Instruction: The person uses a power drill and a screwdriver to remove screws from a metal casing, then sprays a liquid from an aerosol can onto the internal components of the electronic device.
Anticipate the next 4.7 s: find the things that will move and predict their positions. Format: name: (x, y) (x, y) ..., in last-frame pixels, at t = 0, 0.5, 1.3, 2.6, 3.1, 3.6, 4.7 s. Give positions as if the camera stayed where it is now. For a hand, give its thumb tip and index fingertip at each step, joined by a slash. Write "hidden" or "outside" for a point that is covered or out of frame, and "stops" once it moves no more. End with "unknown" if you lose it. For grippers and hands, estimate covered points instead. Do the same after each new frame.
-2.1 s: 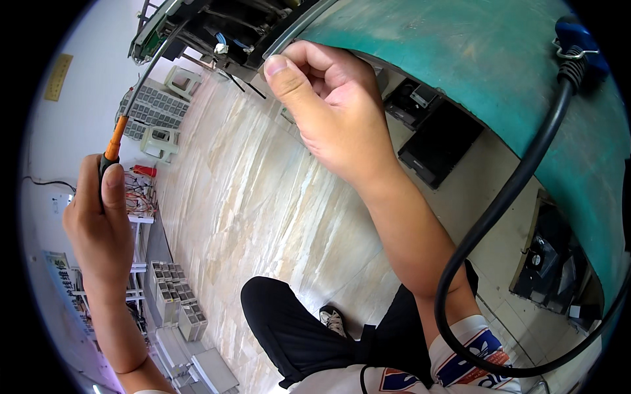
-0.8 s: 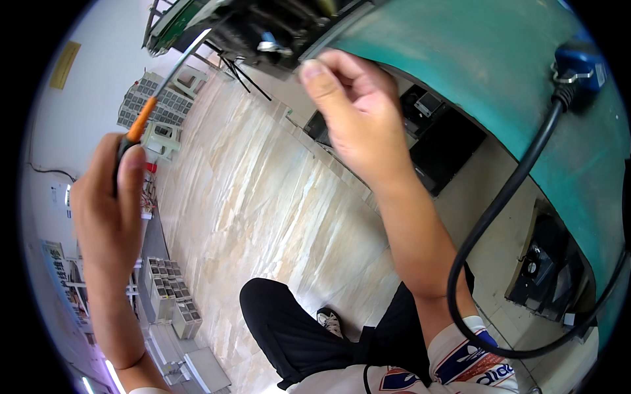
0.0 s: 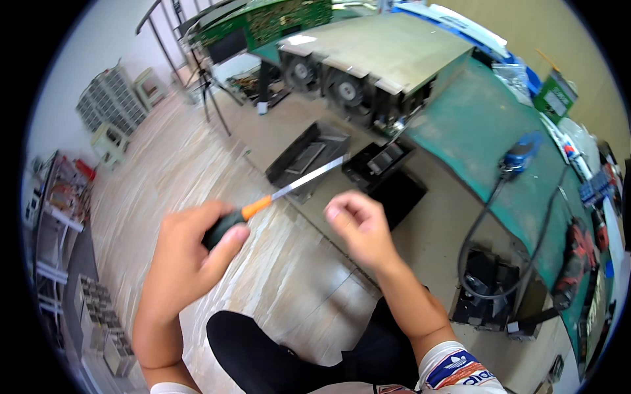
orange and black screwdriver: (266, 202) (334, 241) (513, 92) hidden hidden hidden hidden
red and black cordless drill: (576, 258) (576, 258) (555, 280) (228, 201) (241, 190) (243, 187) (242, 199)
left hand: (245, 232)/(231, 220) (228, 287)/(231, 272) (502, 121)/(495, 103) (408, 78)/(438, 74) unknown
right hand: (327, 213)/(326, 214) (524, 302)/(525, 290) (546, 281)/(545, 288) (217, 161)/(235, 171) (233, 154)/(258, 162) (237, 152)/(254, 154) (235, 164)/(267, 176)

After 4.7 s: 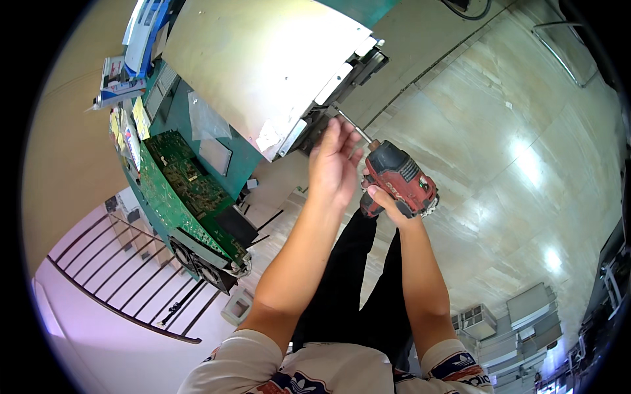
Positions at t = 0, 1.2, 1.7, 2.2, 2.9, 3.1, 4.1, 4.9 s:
red and black cordless drill: (397, 179) (428, 190) (436, 196) (414, 192) (416, 199) (415, 198) (391, 179) (389, 177)
small clear plastic bag: (207, 119) (207, 119) (207, 119) (206, 111) (196, 106) (168, 113) hidden (207, 121)
left hand: (333, 121)/(342, 123) (345, 106)/(353, 104) (359, 137)/(367, 134) (219, 130)/(216, 126) (191, 117)/(190, 111) (145, 131)/(149, 122) (263, 116)/(270, 91) (277, 101)/(294, 83)
right hand: (369, 188)/(374, 159) (400, 196)/(406, 177) (406, 201)/(415, 173) (387, 205)/(392, 178) (390, 211)/(397, 184) (388, 209)/(396, 183) (366, 188)/(366, 170) (361, 189)/(361, 168)

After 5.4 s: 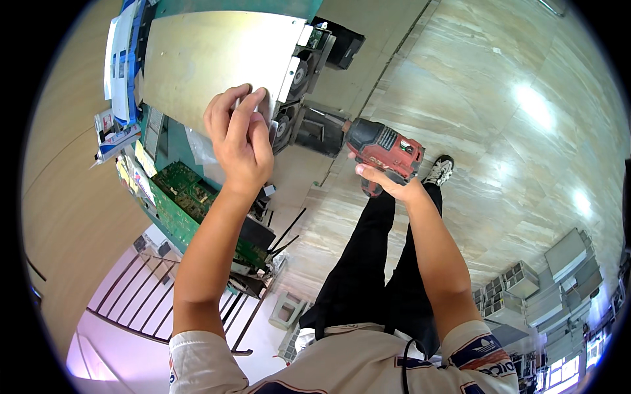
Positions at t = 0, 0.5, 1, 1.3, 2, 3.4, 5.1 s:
red and black cordless drill: (383, 151) (385, 154) (393, 150) (400, 148) (406, 140) (417, 213) (366, 201)
left hand: (253, 116)/(263, 93) (250, 117)/(258, 93) (309, 112)/(322, 109) (312, 104)/(322, 102) (316, 104)/(321, 98) (282, 195)/(285, 189) (251, 175)/(244, 151)
right hand: (359, 167)/(357, 153) (359, 172)/(357, 162) (368, 169)/(371, 151) (374, 166)/(380, 148) (382, 159)/(383, 141) (397, 239)/(390, 209) (341, 221)/(339, 197)

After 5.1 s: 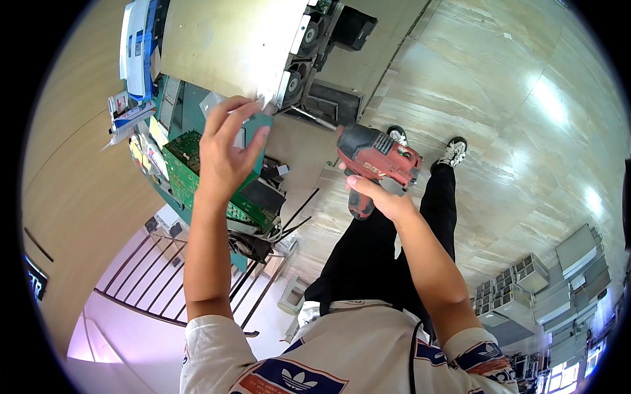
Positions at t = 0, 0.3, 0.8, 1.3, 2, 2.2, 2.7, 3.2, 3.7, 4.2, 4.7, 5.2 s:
red and black cordless drill: (376, 159) (362, 162) (360, 166) (365, 160) (369, 161) (368, 158) (396, 157) (392, 194) (416, 185) (399, 134) (381, 131) (384, 126)
left hand: (262, 129)/(256, 104) (273, 127)/(266, 104) (284, 126)/(269, 104) (286, 122)/(271, 106) (283, 118)/(267, 106) (284, 113)/(295, 118) (294, 109)/(307, 112) (245, 124)/(248, 125) (219, 113)/(217, 112) (225, 112)/(220, 104) (296, 92)/(277, 70) (297, 87)/(280, 67)
right hand: (350, 178)/(349, 156) (337, 184)/(336, 161) (334, 186)/(330, 165) (338, 179)/(336, 158) (341, 182)/(338, 168) (341, 180)/(340, 160) (366, 172)/(370, 156) (370, 204)/(364, 173) (387, 196)/(391, 182) (366, 152)/(369, 123) (349, 148)/(351, 126) (352, 145)/(352, 129)

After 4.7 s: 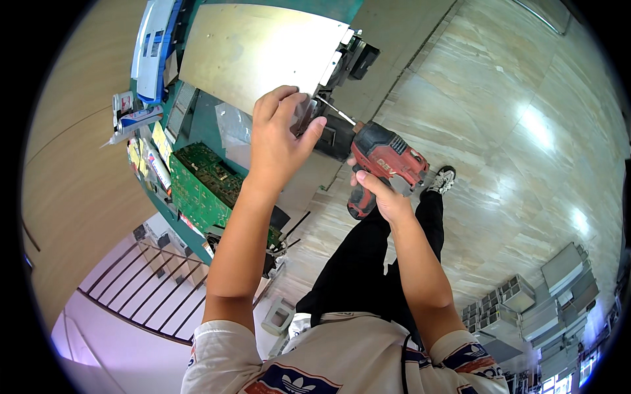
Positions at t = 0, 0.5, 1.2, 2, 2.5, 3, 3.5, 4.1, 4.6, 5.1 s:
red and black cordless drill: (387, 160) (392, 156) (397, 154) (403, 191) (411, 194) (413, 163) (395, 155) (392, 152) (394, 152) (399, 148)
small clear plastic bag: (234, 127) (234, 127) (234, 127) (230, 126) (232, 121) (213, 126) (226, 126) stops
left hand: (318, 119)/(303, 96) (319, 115)/(306, 94) (320, 104)/(320, 95) (246, 142)/(245, 139) (258, 126)/(256, 121) (212, 140)/(210, 128) (289, 114)/(284, 93) (308, 113)/(305, 89) (308, 109)/(309, 86) (322, 97)/(323, 90)
right hand: (359, 173)/(360, 153) (363, 171)/(363, 156) (372, 171)/(370, 154) (382, 216)/(376, 192) (388, 215)/(385, 194) (386, 180)/(387, 160) (365, 170)/(367, 148) (365, 166)/(364, 145) (364, 167)/(365, 155) (374, 166)/(372, 148)

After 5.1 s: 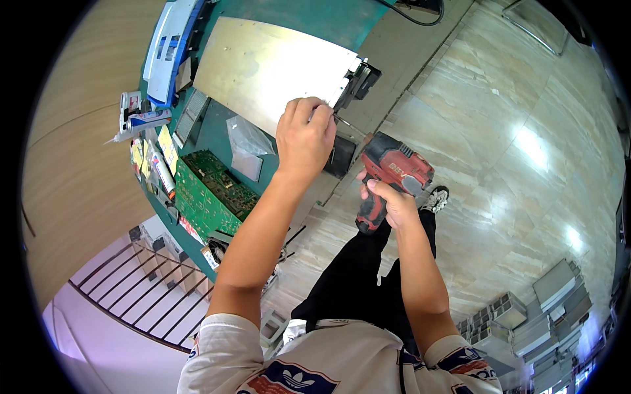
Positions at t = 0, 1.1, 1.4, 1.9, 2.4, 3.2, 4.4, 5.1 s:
red and black cordless drill: (394, 167) (408, 201) (414, 194) (420, 149) (409, 142) (414, 136) (446, 146) (424, 201)
small clear plastic bag: (248, 138) (244, 132) (233, 133) (223, 133) (244, 134) stops
left hand: (327, 118)/(329, 112) (262, 139)/(259, 134) (232, 140)/(228, 137) (218, 148)/(223, 137) (317, 104)/(316, 84) (331, 94)/(334, 76) (358, 93)/(361, 87) (257, 142)/(255, 138)
right hand: (371, 183)/(370, 166) (388, 221)/(386, 201) (392, 210)/(391, 189) (395, 159)/(396, 142) (383, 154)/(384, 135) (389, 150)/(388, 140) (425, 164)/(420, 136) (408, 225)/(403, 202)

